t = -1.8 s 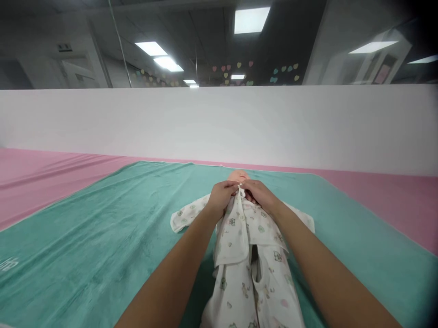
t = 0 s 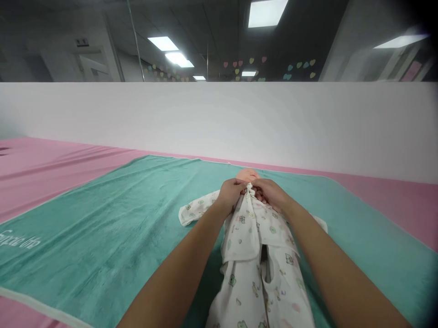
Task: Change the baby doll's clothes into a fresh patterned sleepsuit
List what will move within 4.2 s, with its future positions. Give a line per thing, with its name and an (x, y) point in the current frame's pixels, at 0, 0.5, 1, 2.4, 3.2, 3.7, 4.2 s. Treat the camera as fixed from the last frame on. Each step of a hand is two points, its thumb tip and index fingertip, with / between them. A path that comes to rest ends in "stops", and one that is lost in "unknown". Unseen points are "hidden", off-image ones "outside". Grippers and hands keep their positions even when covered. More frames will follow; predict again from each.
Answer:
left hand: (248, 185)/(248, 187) (248, 184)/(249, 184) (248, 185)/(248, 185) (251, 202)/(254, 196) (246, 197)/(245, 195) (243, 192)/(246, 192) (251, 190)/(246, 195)
right hand: (252, 185)/(253, 191) (251, 187)/(252, 189) (250, 186)/(250, 188) (259, 198)/(259, 203) (264, 196)/(262, 195) (258, 197)/(248, 192) (256, 198)/(251, 200)

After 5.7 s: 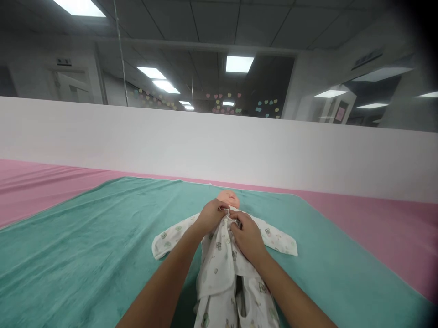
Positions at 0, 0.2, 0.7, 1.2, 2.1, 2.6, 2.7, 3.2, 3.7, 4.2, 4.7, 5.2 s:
left hand: (226, 211)/(229, 210) (227, 210)/(229, 212) (226, 210)/(226, 213) (226, 210)/(229, 213) (222, 224)/(226, 223) (222, 223)/(224, 223) (223, 225)/(226, 225) (228, 217)/(227, 221) (227, 220)/(227, 214) (225, 224)/(221, 224) stops
right hand: (236, 225)/(230, 219) (237, 224)/(230, 219) (241, 220)/(239, 221) (247, 230)/(244, 228) (233, 220)/(234, 228) (234, 221)/(232, 224) (234, 221)/(232, 224) (235, 221)/(231, 222) (235, 220)/(233, 224) (229, 228)/(230, 224) (232, 226)/(229, 225) (230, 229)/(229, 225)

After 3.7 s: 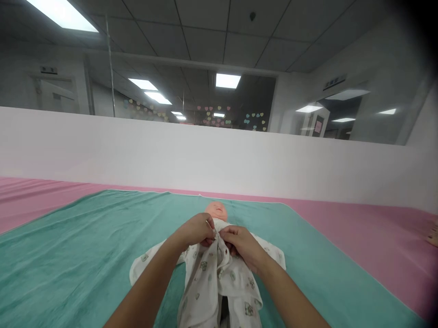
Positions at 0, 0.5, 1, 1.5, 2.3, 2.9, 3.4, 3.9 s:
left hand: (214, 237)/(213, 230) (212, 241)/(207, 241) (214, 240)/(207, 240) (214, 241)/(205, 240) (212, 245)/(210, 241) (209, 244)/(206, 244) (212, 243)/(208, 239) (210, 247)/(206, 239)
right hand: (222, 236)/(220, 240) (216, 245)/(217, 241) (218, 243)/(216, 241) (217, 247)/(216, 242) (219, 250)/(216, 241) (218, 246)/(214, 240) (215, 247)/(215, 241) (217, 243)/(215, 241)

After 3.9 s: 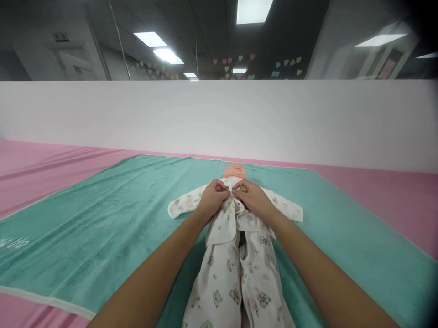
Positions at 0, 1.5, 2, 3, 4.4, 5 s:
left hand: (230, 195)/(226, 189) (223, 194)/(233, 194) (224, 203)/(232, 200) (231, 208)/(235, 210) (234, 208)/(235, 212) (235, 210)/(237, 210)
right hand: (236, 192)/(234, 191) (235, 193)/(235, 192) (238, 200)/(236, 195) (245, 209)/(245, 212) (244, 217)/(242, 215) (243, 219)/(243, 217)

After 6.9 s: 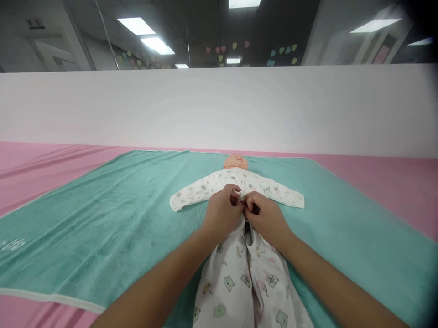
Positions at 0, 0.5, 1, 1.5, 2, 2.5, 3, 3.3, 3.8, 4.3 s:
left hand: (236, 204)/(241, 193) (236, 203)/(239, 195) (239, 198)/(235, 193) (230, 201)/(234, 194) (233, 200)/(246, 196) (234, 200)/(245, 198) (233, 200)/(244, 198) (231, 200)/(244, 196) (224, 196)/(231, 197) (213, 218)/(208, 225)
right hand: (251, 210)/(256, 212) (249, 208)/(257, 212) (248, 206)/(257, 212) (243, 206)/(249, 207) (246, 209)/(249, 208) (252, 212)/(251, 205) (262, 206)/(255, 205) (262, 216)/(260, 223) (257, 210)/(251, 213) (269, 195)/(266, 207)

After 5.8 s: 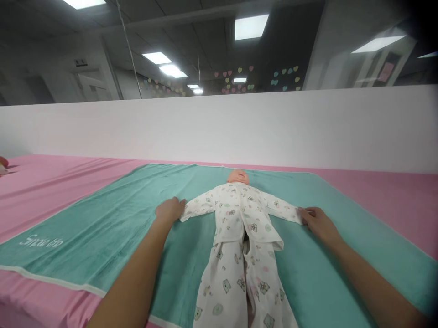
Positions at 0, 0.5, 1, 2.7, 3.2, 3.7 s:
left hand: (186, 201)/(180, 206) (185, 194)/(183, 192) (179, 198)/(169, 188) (177, 199)/(176, 194) (205, 198)/(205, 194) (206, 216)/(205, 213)
right hand: (299, 207)/(303, 212) (300, 206)/(300, 205) (303, 202)/(300, 199) (306, 208)/(307, 201) (281, 209)/(279, 198) (293, 261)/(294, 258)

